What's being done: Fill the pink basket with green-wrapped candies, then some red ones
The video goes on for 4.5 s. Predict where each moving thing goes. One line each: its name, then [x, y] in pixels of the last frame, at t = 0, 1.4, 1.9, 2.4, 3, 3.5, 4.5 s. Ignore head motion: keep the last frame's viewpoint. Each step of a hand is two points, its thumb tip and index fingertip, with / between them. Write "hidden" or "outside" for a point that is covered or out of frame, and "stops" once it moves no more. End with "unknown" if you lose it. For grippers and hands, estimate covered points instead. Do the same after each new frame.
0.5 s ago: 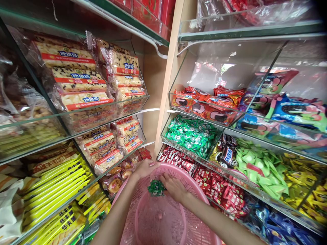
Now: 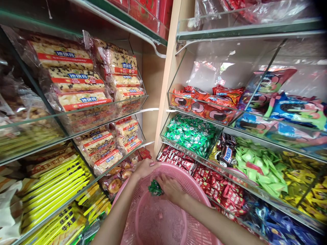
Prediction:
pink plastic basket: [161, 212] [160, 201] [162, 200] [162, 200] stops
right hand: [161, 197]/[158, 181] [172, 134]/[173, 135] [181, 139]/[182, 140] [183, 137]/[181, 137] [175, 138]/[174, 139] [174, 141]/[173, 139] [173, 138]/[174, 137]

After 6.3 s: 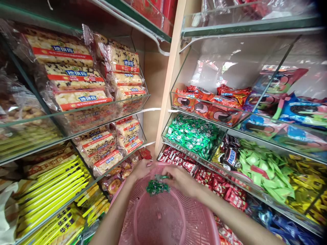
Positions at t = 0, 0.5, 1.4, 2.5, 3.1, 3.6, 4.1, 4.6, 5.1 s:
handful of green-wrapped candies: [162, 178] [162, 192] [164, 205] [166, 198] [170, 201] [170, 202] [169, 201] [169, 201] [170, 199]
right hand: [164, 178]/[165, 179] [166, 196]/[163, 197] [168, 208]/[164, 204] [170, 201]/[170, 199] [174, 193]/[174, 188] [172, 193]/[173, 186] [173, 195]/[172, 190] [179, 207]/[174, 201] unknown

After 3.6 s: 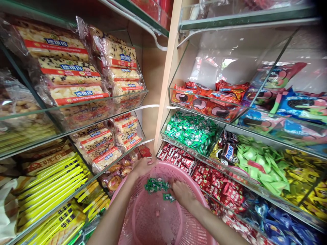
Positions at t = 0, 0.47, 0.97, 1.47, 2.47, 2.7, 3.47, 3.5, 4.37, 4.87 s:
handful of green-wrapped candies: [169, 197] [168, 197] [168, 196] [169, 194] [169, 190] hidden hidden hidden hidden hidden
right hand: [171, 189]/[172, 182] [172, 191]/[171, 185] [178, 202]/[172, 196] unknown

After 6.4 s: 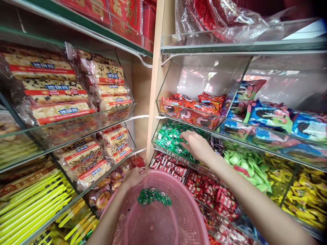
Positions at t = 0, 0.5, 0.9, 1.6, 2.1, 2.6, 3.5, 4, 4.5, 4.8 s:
handful of green-wrapped candies: hidden hidden hidden [178, 135] [174, 134] [176, 140] [181, 142] [182, 140] [179, 141] [180, 140]
right hand: [182, 144]/[180, 140] [182, 143]/[176, 132] [183, 138]/[179, 136] [179, 136]/[176, 133] [173, 137]/[175, 137] [174, 145]/[174, 141] [183, 147]/[179, 145] [183, 144]/[180, 142] [178, 146]/[173, 139] [177, 145]/[173, 139]

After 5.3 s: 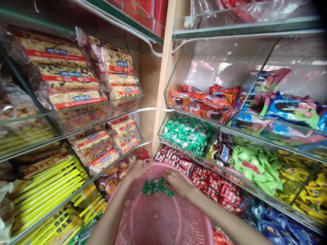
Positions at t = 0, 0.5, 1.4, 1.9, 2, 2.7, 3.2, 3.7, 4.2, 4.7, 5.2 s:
right hand: [165, 184]/[163, 180] [169, 183]/[165, 181] [161, 200]/[157, 186] [162, 198]/[159, 185] [162, 197]/[159, 185] [160, 197]/[159, 187] [160, 193]/[160, 184] [162, 194]/[162, 183] [159, 194]/[161, 183] [162, 193]/[163, 181] [161, 192]/[163, 181]

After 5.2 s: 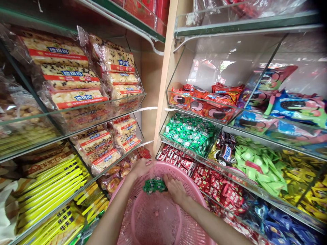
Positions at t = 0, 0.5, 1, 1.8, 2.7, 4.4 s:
pink plastic basket: [157, 211] [159, 211] [157, 213] [159, 204] [159, 204] hidden
left hand: [157, 162]/[148, 170] [158, 162]/[149, 170] [156, 164]/[148, 171] [166, 158]/[158, 165] [164, 159]/[156, 167] unknown
right hand: [163, 191]/[164, 180] [158, 196]/[160, 182] [160, 179]/[164, 174] [171, 169]/[166, 165] [192, 142]/[187, 143] [184, 135]/[187, 135]

